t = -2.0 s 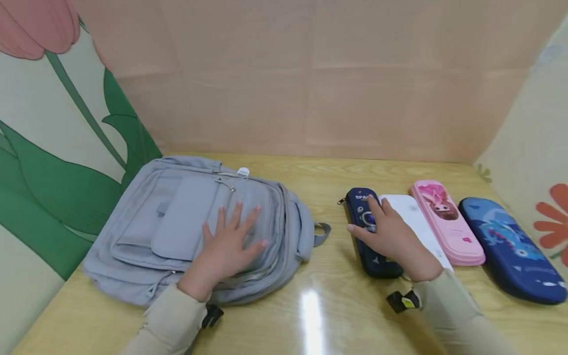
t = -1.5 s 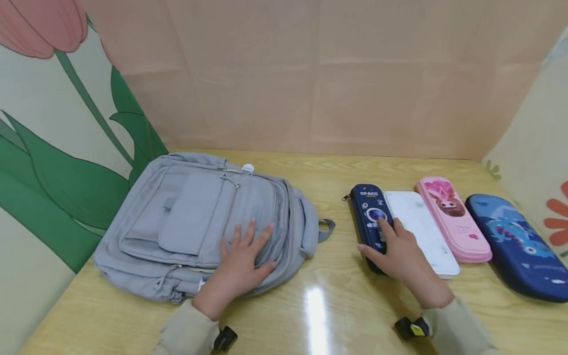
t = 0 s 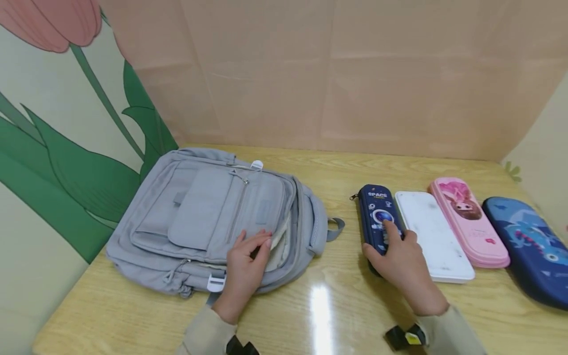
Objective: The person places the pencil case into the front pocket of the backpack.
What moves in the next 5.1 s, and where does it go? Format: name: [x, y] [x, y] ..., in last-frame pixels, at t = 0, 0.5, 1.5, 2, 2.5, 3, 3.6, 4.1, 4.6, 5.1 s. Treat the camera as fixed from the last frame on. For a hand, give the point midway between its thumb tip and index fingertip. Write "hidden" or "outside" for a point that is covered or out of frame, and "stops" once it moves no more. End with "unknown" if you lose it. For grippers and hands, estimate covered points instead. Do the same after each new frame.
navy astronaut pencil case: [382, 229] [373, 217] [289, 213] [262, 216] [256, 217] [244, 221] [240, 216] stops
left hand: [281, 239] [261, 215] [228, 200] [224, 199] [220, 200] [210, 199] [209, 200] [203, 202] stops
right hand: [387, 233] [379, 221] [296, 218] [268, 214] [261, 220] [254, 221] [250, 216] [334, 204] [417, 224] [440, 243]

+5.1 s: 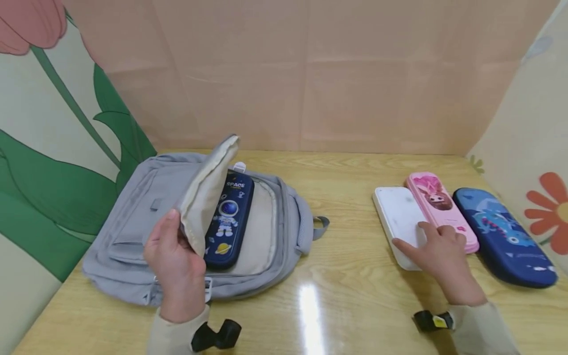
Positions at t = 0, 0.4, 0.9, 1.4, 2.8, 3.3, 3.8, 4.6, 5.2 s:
white pencil case: [406, 227] [401, 226] [383, 224] [381, 222] [279, 218] [261, 222] [248, 226] stops
left hand: [187, 206] [189, 205] [189, 205] [188, 207] [192, 207] [192, 208] [199, 210] [195, 212] [192, 212]
right hand: [417, 235] [409, 235] [395, 232] [392, 230] [292, 224] [275, 232] [261, 241] [280, 224] [371, 210]

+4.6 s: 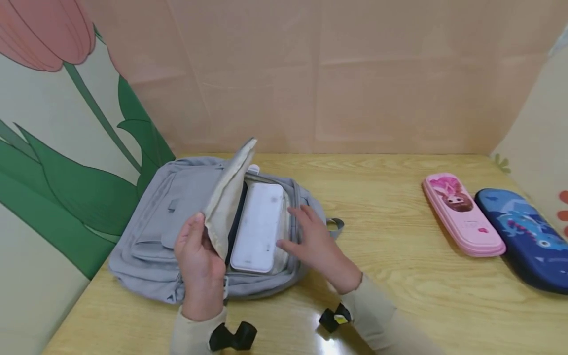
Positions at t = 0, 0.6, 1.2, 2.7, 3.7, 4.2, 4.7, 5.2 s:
pink cartoon pencil case: [462, 214] [462, 214] [457, 213] [455, 214] [345, 214] [309, 223] [304, 225] [304, 224]
right hand: [294, 225] [387, 212] [455, 215] [466, 226] [360, 223] [316, 230] [310, 224] [306, 223]

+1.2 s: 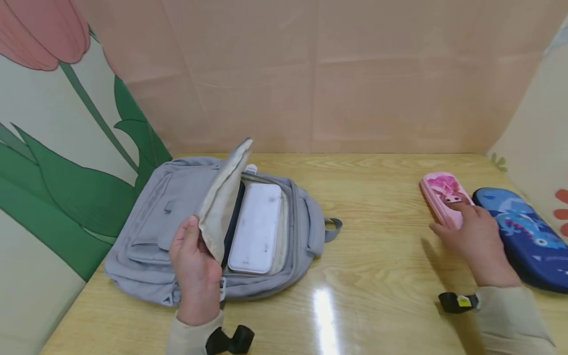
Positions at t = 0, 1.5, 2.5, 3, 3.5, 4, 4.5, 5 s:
pink cartoon pencil case: [455, 212] [453, 213] [343, 214] [307, 223] [302, 226] [302, 224] [288, 224] [277, 228]
right hand: [453, 215] [463, 225] [358, 223] [314, 230] [308, 224] [304, 223] [296, 224] [284, 230]

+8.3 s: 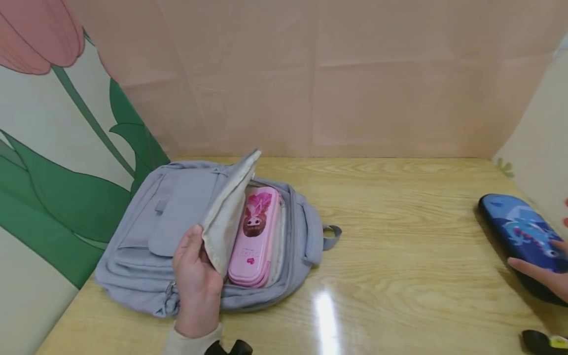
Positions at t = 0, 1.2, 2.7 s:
blue dinosaur pencil case: [527, 244] [479, 235] [301, 232]
right hand: [552, 248] [501, 239] [322, 225]

